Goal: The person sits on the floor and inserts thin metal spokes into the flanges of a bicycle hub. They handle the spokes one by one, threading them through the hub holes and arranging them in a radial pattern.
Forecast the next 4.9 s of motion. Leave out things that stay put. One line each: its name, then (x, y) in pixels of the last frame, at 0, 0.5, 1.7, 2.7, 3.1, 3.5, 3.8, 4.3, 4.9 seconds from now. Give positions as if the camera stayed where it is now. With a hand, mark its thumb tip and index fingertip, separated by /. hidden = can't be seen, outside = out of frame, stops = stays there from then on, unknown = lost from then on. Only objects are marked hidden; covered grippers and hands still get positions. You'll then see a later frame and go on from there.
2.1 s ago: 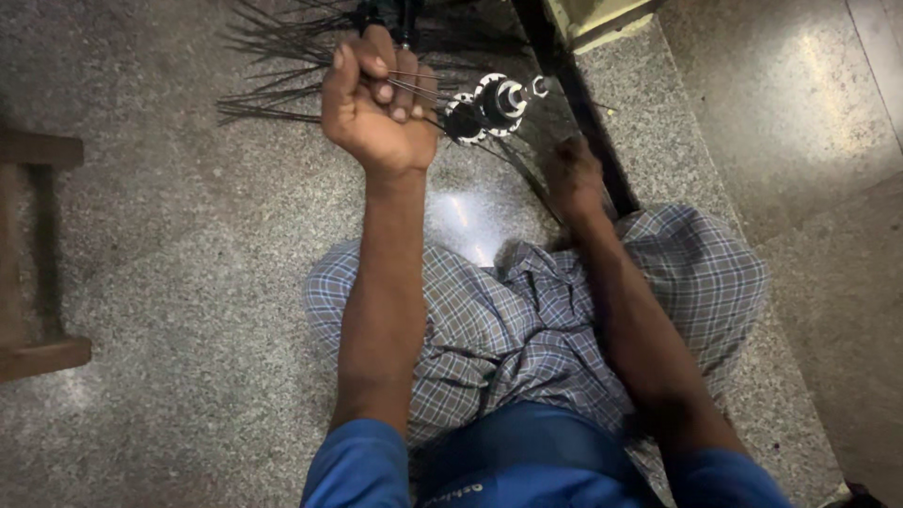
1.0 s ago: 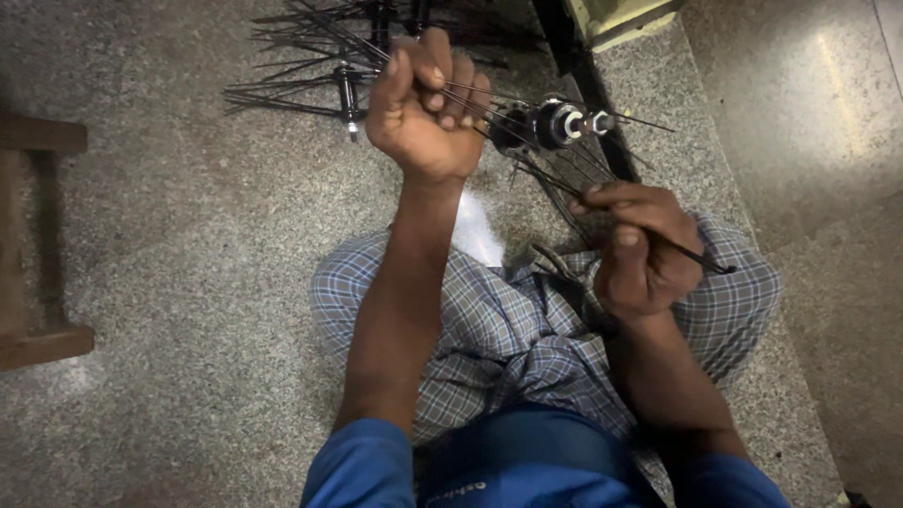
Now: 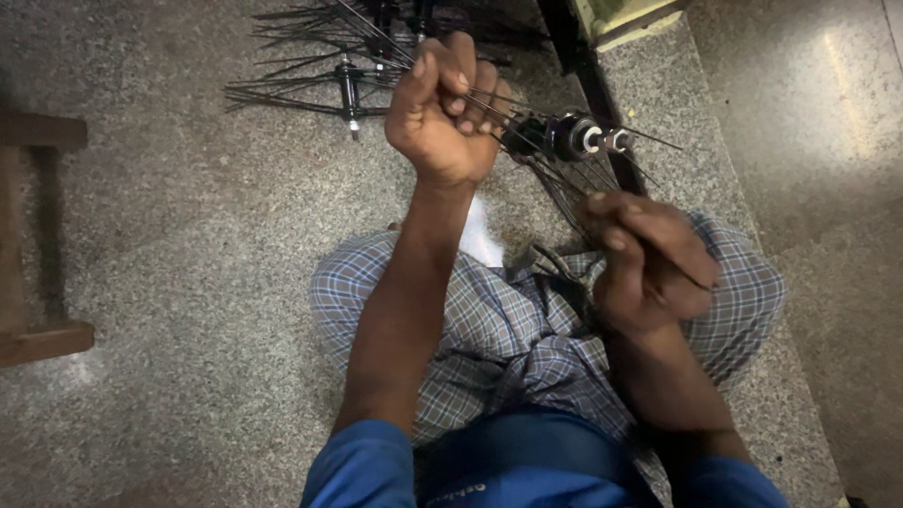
black bicycle hub with spokes: (557, 137) (564, 146) (521, 141) (519, 151) (541, 164) (545, 168) (539, 167) (541, 172) (513, 144)
small bunch of black spokes: (595, 214) (578, 193) hidden (714, 138) (651, 221) (640, 203) (605, 191) hidden hidden
left hand: (421, 62)/(447, 95) (432, 64)/(452, 99) (444, 68)/(451, 90) (432, 66)/(441, 96) (473, 78)/(484, 108) (480, 79)/(489, 114) (481, 83)/(490, 116) (476, 75)/(484, 113) (457, 70)/(462, 93)
right hand: (622, 220)/(627, 208) (577, 193)/(583, 172) (548, 193)/(551, 180) (791, 165)/(770, 148) (636, 209)/(627, 198) (617, 191)/(607, 177) (583, 183)/(577, 172) (630, 129)/(632, 120) (527, 181)/(530, 184)

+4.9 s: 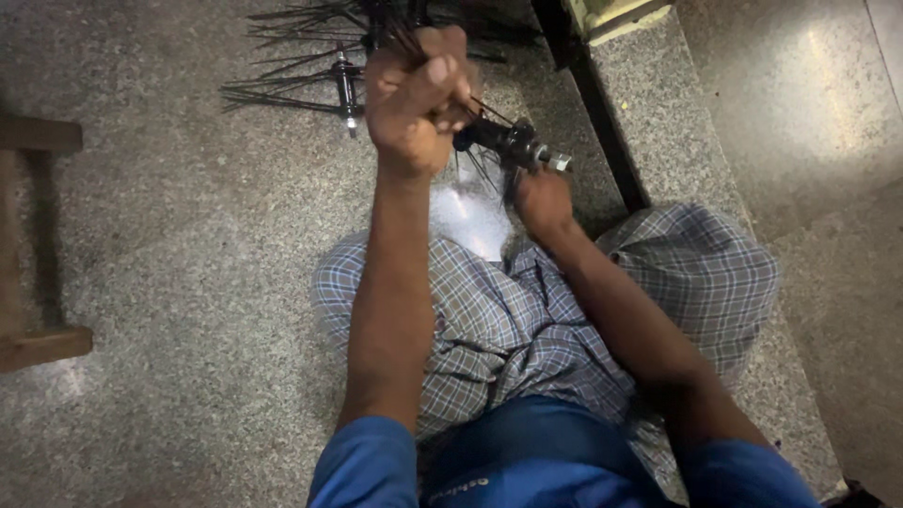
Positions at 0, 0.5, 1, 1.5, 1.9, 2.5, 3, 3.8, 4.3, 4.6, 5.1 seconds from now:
black bicycle hub with spokes: (505, 141) (490, 136) (490, 144) (493, 145) (490, 147) (490, 154) (508, 161) (554, 181) (539, 162) stops
bunch of black hooked spokes: hidden hidden hidden hidden hidden (723, 111) (734, 99) (763, 133) (763, 223) (740, 228) (706, 226)
left hand: (447, 68)/(453, 91) (376, 42)/(399, 83) (357, 39)/(393, 80) (365, 35)/(395, 79) (350, 28)/(387, 77) (359, 42)/(393, 88) (382, 35)/(417, 81) (518, 67)/(519, 91) (435, 38)/(469, 94) (430, 43)/(471, 99) (425, 41)/(467, 98)
right hand: (521, 178)/(525, 181) (543, 183)/(548, 170) (542, 177)/(544, 183) (539, 183)/(543, 168) (599, 145)/(589, 142) (701, 106)/(693, 101) (713, 119)/(692, 112) (774, 132)/(745, 121) (738, 208)/(709, 191) (722, 222)/(694, 193) (687, 216)/(658, 190)

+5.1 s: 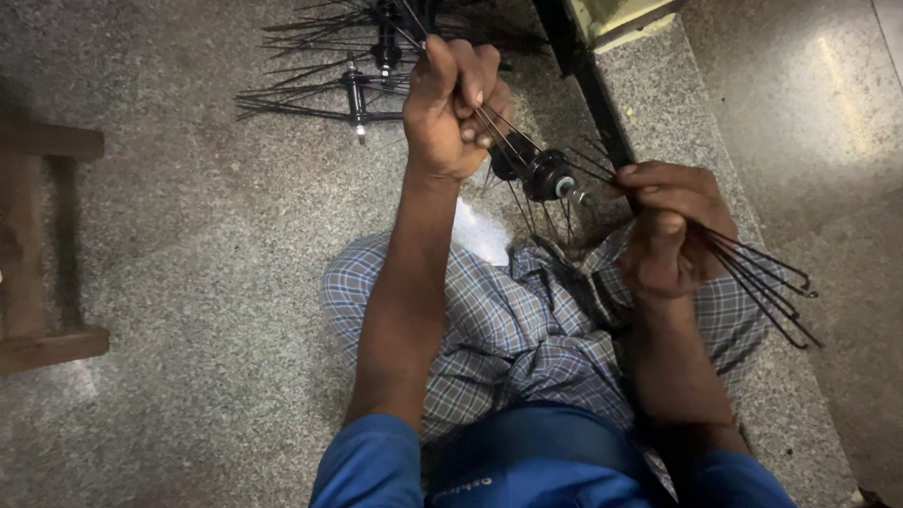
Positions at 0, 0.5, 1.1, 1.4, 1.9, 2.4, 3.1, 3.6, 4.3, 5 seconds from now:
bunch of black hooked spokes: (698, 229) (715, 226) (638, 169) (759, 205) (657, 187) (679, 198) (573, 166) (671, 160) (738, 255) (625, 175)
left hand: (424, 48)/(466, 103) (415, 36)/(459, 99) (423, 30)/(465, 88) (416, 31)/(461, 90) (430, 40)/(473, 98) (442, 46)/(478, 103) (502, 55)/(519, 106) (454, 52)/(481, 111) (376, 41)/(430, 92) (405, 44)/(451, 102)
right hand: (679, 218)/(652, 193) (695, 212)/(665, 196) (607, 178)/(610, 172) (697, 187)/(682, 167) (626, 168)/(613, 164) (631, 164)/(617, 158) (553, 178)/(533, 160) (646, 154)/(637, 140) (726, 252)/(693, 222) (597, 192)/(602, 187)

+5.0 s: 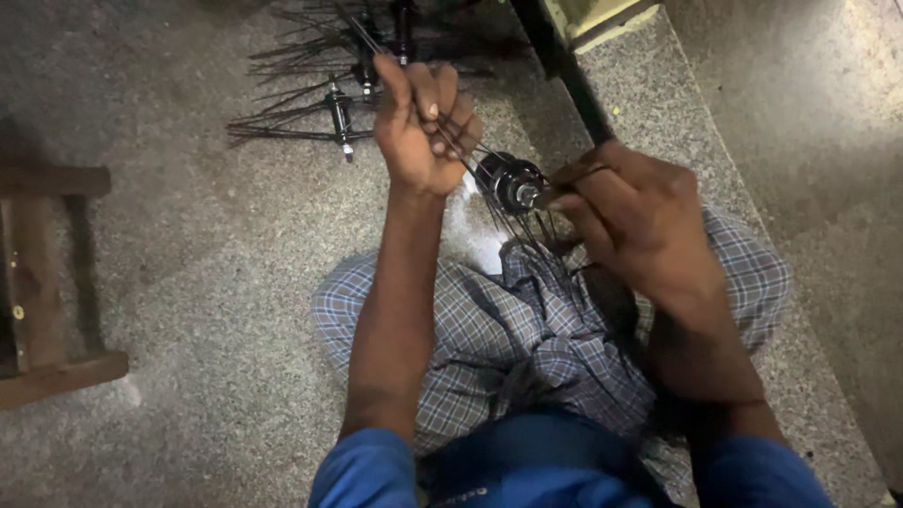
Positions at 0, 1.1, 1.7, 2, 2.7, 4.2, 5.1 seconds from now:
black bicycle hub with spokes: (508, 182) (512, 190) (519, 161) stops
bunch of black hooked spokes: (593, 176) (588, 208) (703, 194) (718, 246) (663, 244) (611, 182) (616, 198)
right hand: (566, 195)/(571, 190) (574, 214)/(567, 199) (670, 191)/(645, 187) (702, 246)/(658, 228) (652, 236)/(620, 215) (590, 234)/(613, 176) (609, 224)/(605, 199)

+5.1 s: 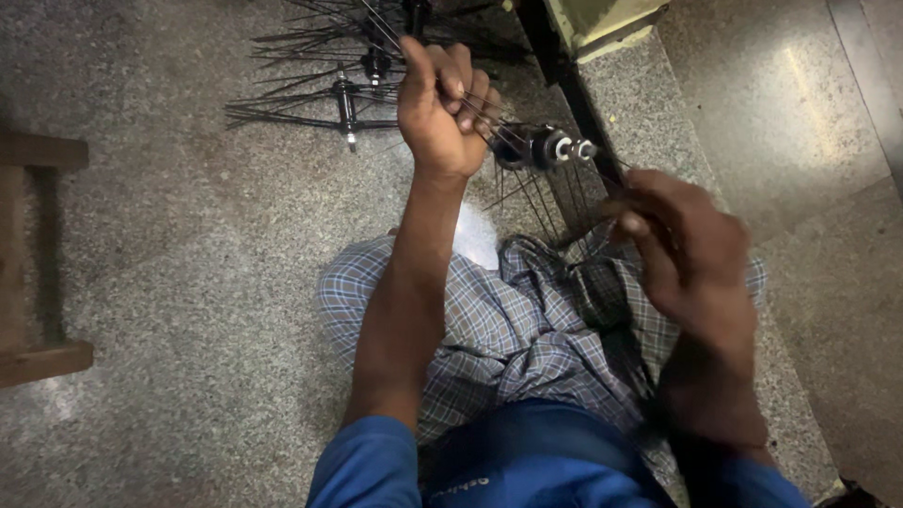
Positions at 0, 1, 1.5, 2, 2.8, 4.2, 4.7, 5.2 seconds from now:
black bicycle hub with spokes: (538, 147) (534, 137) (537, 136) (538, 141) (543, 158) (564, 163) (507, 176) (555, 189)
bunch of black hooked spokes: (635, 190) (682, 172) (703, 164) (675, 164) hidden hidden hidden hidden
left hand: (398, 49)/(445, 95) (398, 44)/(446, 87) (396, 47)/(447, 89) (394, 46)/(443, 90) (412, 53)/(457, 102) (481, 103)/(488, 120) (425, 145)/(437, 157) unknown
right hand: (625, 216)/(626, 190) (619, 177)/(614, 164) (647, 164)/(622, 156) (623, 179)/(611, 158) (600, 152)/(616, 71) (596, 402)/(591, 384) (524, 365)/(526, 359) (523, 371)/(528, 356)

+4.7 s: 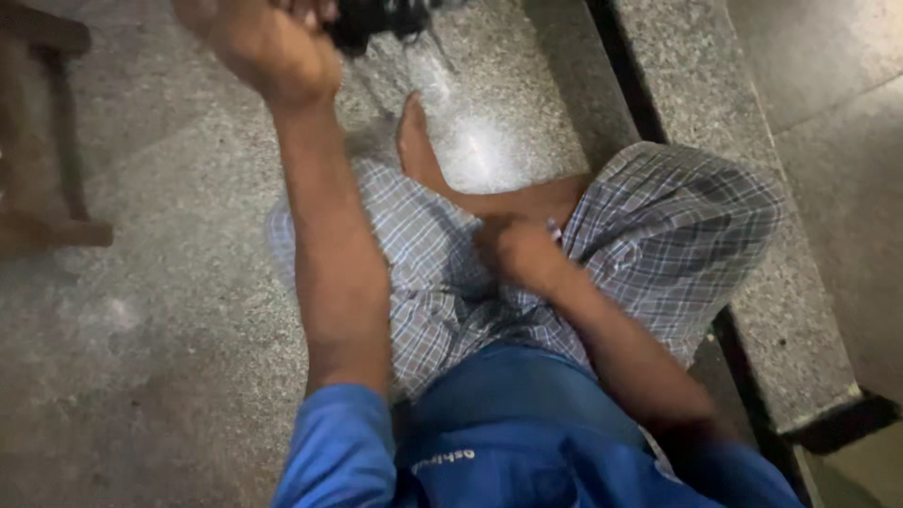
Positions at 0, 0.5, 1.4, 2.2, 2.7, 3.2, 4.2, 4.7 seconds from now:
black bicycle hub with spokes: (384, 14) (441, 24) (553, 43) outside outside outside (509, 11) (487, 8)
few thin black spokes: hidden hidden hidden (860, 147) (860, 147) (867, 100) (883, 0) outside
right hand: (483, 257)/(487, 251) (480, 263)/(488, 248) (670, 197)/(684, 190) (880, 320)/(887, 322) (842, 301)/(850, 307) (758, 134)/(759, 135) outside outside

